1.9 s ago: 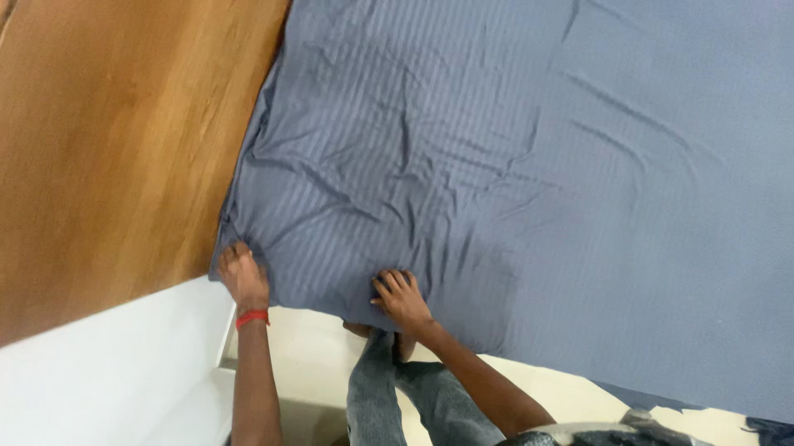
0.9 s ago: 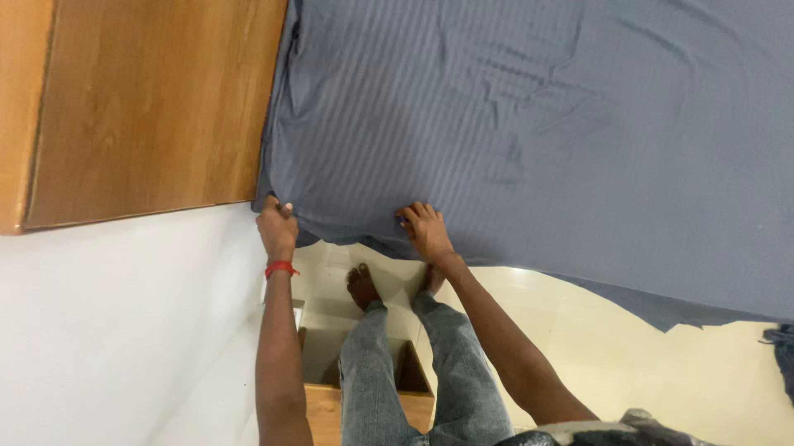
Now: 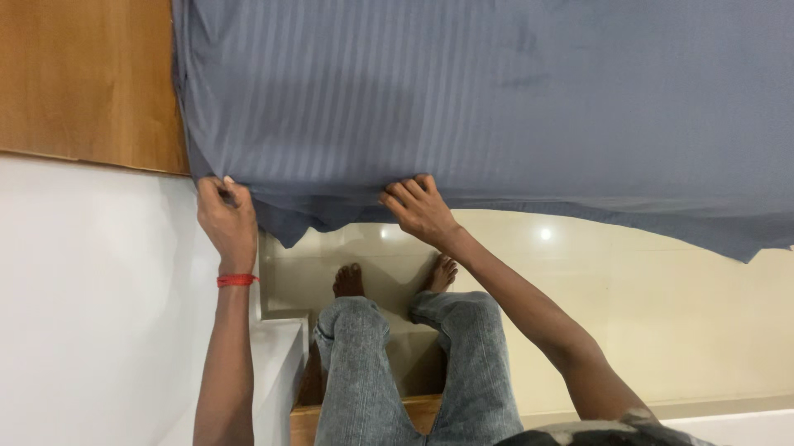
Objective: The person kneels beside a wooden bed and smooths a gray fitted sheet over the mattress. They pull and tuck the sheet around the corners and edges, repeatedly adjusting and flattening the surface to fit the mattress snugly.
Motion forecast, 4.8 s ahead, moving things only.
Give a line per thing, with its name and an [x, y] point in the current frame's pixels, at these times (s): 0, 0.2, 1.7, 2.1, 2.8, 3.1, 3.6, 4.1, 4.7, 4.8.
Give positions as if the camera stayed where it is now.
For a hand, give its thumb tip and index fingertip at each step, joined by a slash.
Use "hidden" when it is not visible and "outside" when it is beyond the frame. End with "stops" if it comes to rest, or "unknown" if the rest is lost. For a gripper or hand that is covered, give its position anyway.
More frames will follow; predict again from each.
gray striped bed sheet: [484, 105] [480, 118] [480, 128] [465, 118] [462, 126] [465, 129] [468, 128] [455, 130] [455, 121] [457, 119]
left hand: [232, 180]/[228, 192] [230, 171]/[228, 183] [209, 175]/[199, 164] [237, 171]/[245, 172] [196, 176]/[195, 167] [211, 179]/[207, 166] [202, 197]/[195, 182] [243, 189]/[251, 183] [242, 191]/[259, 174] [238, 191]/[263, 172]
right hand: [395, 199]/[384, 195] [406, 173]/[406, 153] [487, 146]/[480, 142] [507, 141]/[506, 138] [527, 140]/[514, 137] [531, 139]/[512, 138] [551, 134]/[523, 127] [544, 130]/[523, 122] [529, 135]/[513, 133] [529, 138]/[512, 136]

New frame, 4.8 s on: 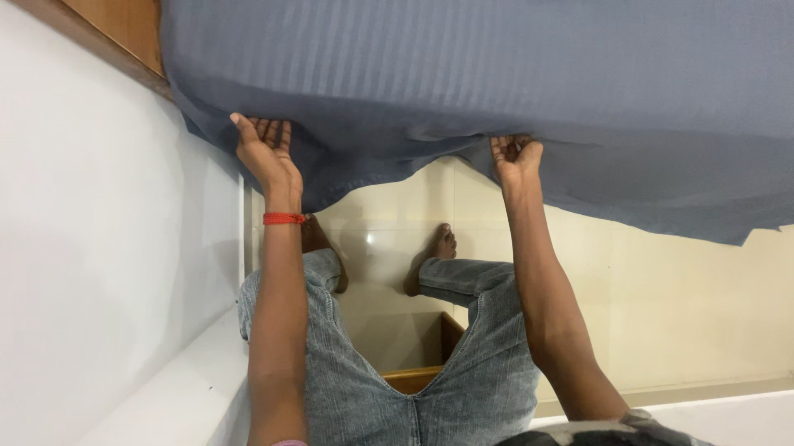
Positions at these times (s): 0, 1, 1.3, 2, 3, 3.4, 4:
gray striped bed sheet: [471, 93] [477, 88] [478, 87] [477, 93] [491, 89] [493, 95] [488, 96]
left hand: [231, 117]/[259, 109] [214, 121]/[251, 108] [213, 126]/[249, 110] [215, 117]/[257, 108] [214, 111]/[251, 105] stops
right hand: [531, 133]/[515, 129] [535, 140]/[522, 131] [516, 145]/[509, 138] [513, 141]/[508, 137] [509, 145]/[503, 143] [509, 145]/[504, 145] [515, 154]/[510, 148]

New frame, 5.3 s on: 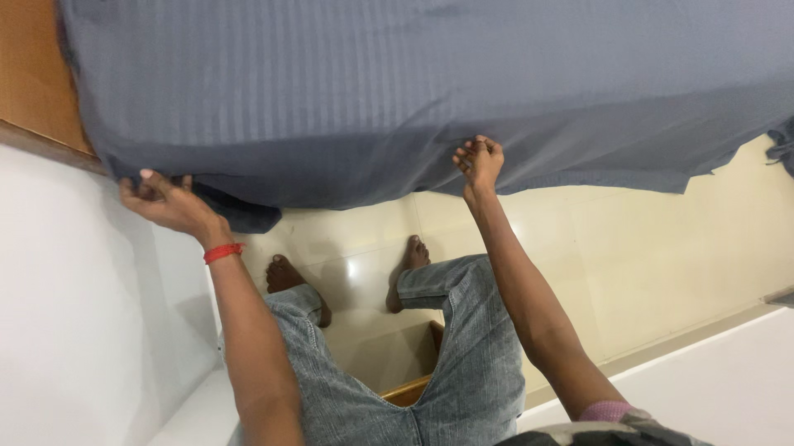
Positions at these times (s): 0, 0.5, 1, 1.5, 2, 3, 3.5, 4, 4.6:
gray striped bed sheet: [422, 94] [428, 82] [447, 96] [430, 74] [430, 47] [406, 36] [396, 39] [382, 27] [344, 26]
left hand: [141, 173]/[132, 177] [127, 142]/[132, 143] [139, 130]/[133, 123] [163, 120]/[172, 117] [134, 102]/[163, 90] [109, 99]/[134, 70] [90, 88]/[119, 58] [78, 83]/[107, 49] [31, 76]/[48, 27]
right hand: [479, 136]/[477, 136] [447, 106]/[450, 103] [454, 130]/[458, 123] [438, 124]/[427, 119] [485, 108]/[465, 98] [439, 107]/[431, 90] [367, 65]/[338, 52] [367, 48]/[340, 40] [371, 14]/[346, 19]

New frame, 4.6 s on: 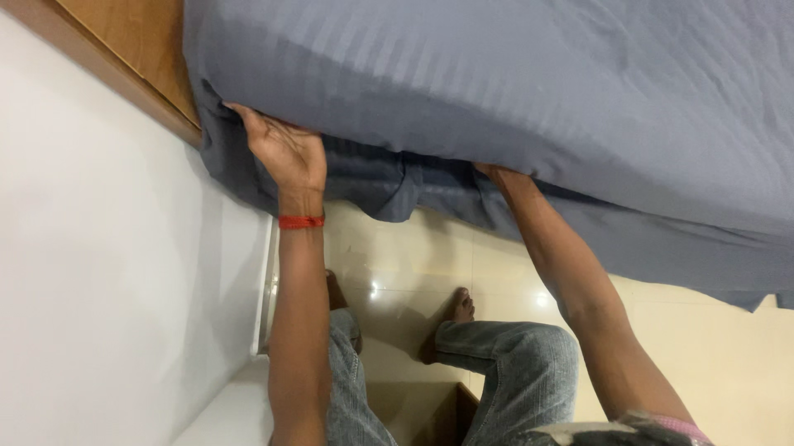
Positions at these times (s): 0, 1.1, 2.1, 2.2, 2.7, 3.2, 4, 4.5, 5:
gray striped bed sheet: [502, 121] [507, 106] [546, 80] [559, 80] [560, 72] [551, 71] [548, 75] [537, 73] [526, 70]
left hand: [229, 108]/[254, 66] [288, 135]/[283, 120] [239, 115]/[245, 108] [246, 112]/[255, 102] [230, 68]/[232, 79] [207, 65]/[218, 67] [240, 35]/[248, 34] [301, 103]/[272, 78] [375, 78]/[363, 65]
right hand: [509, 108]/[482, 105] [477, 129]/[488, 122] [487, 120]/[506, 115] [488, 118]/[507, 114] [489, 118]/[507, 115] [486, 117]/[503, 116] [466, 140]/[480, 138] [461, 142]/[475, 140] [459, 145]/[472, 145]

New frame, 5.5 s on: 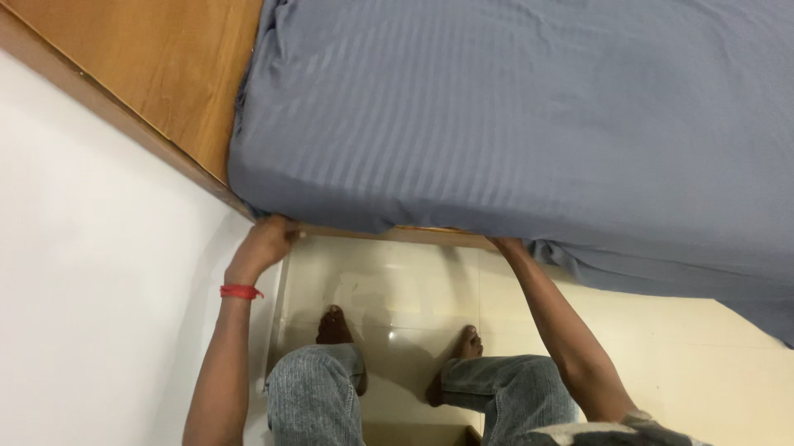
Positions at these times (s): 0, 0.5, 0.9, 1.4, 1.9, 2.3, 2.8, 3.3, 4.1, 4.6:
gray striped bed sheet: [521, 134] [546, 157] [579, 160] [566, 163] [546, 165] [549, 158] [568, 123] [618, 109] [593, 122] [576, 134]
left hand: [299, 236]/[297, 229] [308, 197]/[303, 187] [292, 224]/[289, 217] [281, 209]/[270, 195] [278, 186]/[276, 190] [259, 187]/[256, 178] [262, 173]/[244, 160] [262, 168]/[257, 157] [270, 184]/[270, 172] [241, 171]/[259, 156]
right hand: [470, 203]/[481, 201] [467, 202]/[479, 204] [469, 202]/[481, 206] [471, 200]/[482, 205] [470, 195]/[482, 200] [467, 197]/[479, 201] [458, 211]/[472, 213] [453, 220]/[462, 201] [492, 201]/[495, 204] [502, 202]/[499, 208]

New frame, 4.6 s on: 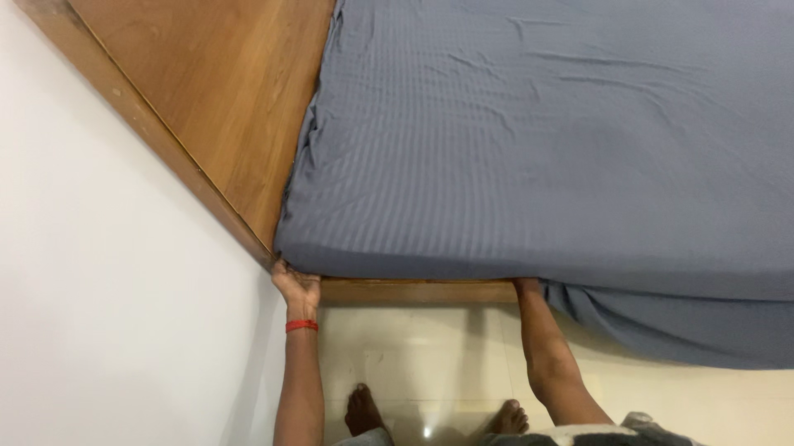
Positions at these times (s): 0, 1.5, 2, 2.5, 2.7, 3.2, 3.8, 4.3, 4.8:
gray striped bed sheet: [546, 159] [536, 160] [545, 165] [585, 168] [582, 172] [577, 173] [544, 185] [519, 175] [544, 188]
left hand: [281, 259]/[293, 244] [380, 223]/[372, 203] [378, 216]/[372, 196] [379, 208]/[371, 186] [413, 206]/[400, 188] [430, 206]/[419, 185] [537, 234]/[534, 213] [527, 222]/[522, 202] [522, 237]/[514, 216]
right hand: [506, 230]/[506, 236] [500, 228]/[498, 233] [497, 238]/[496, 243] [516, 287]/[523, 292] [567, 231]/[569, 218] [610, 220]/[616, 202] [616, 219]/[621, 202] [611, 228]/[616, 209] [613, 246]/[615, 231]

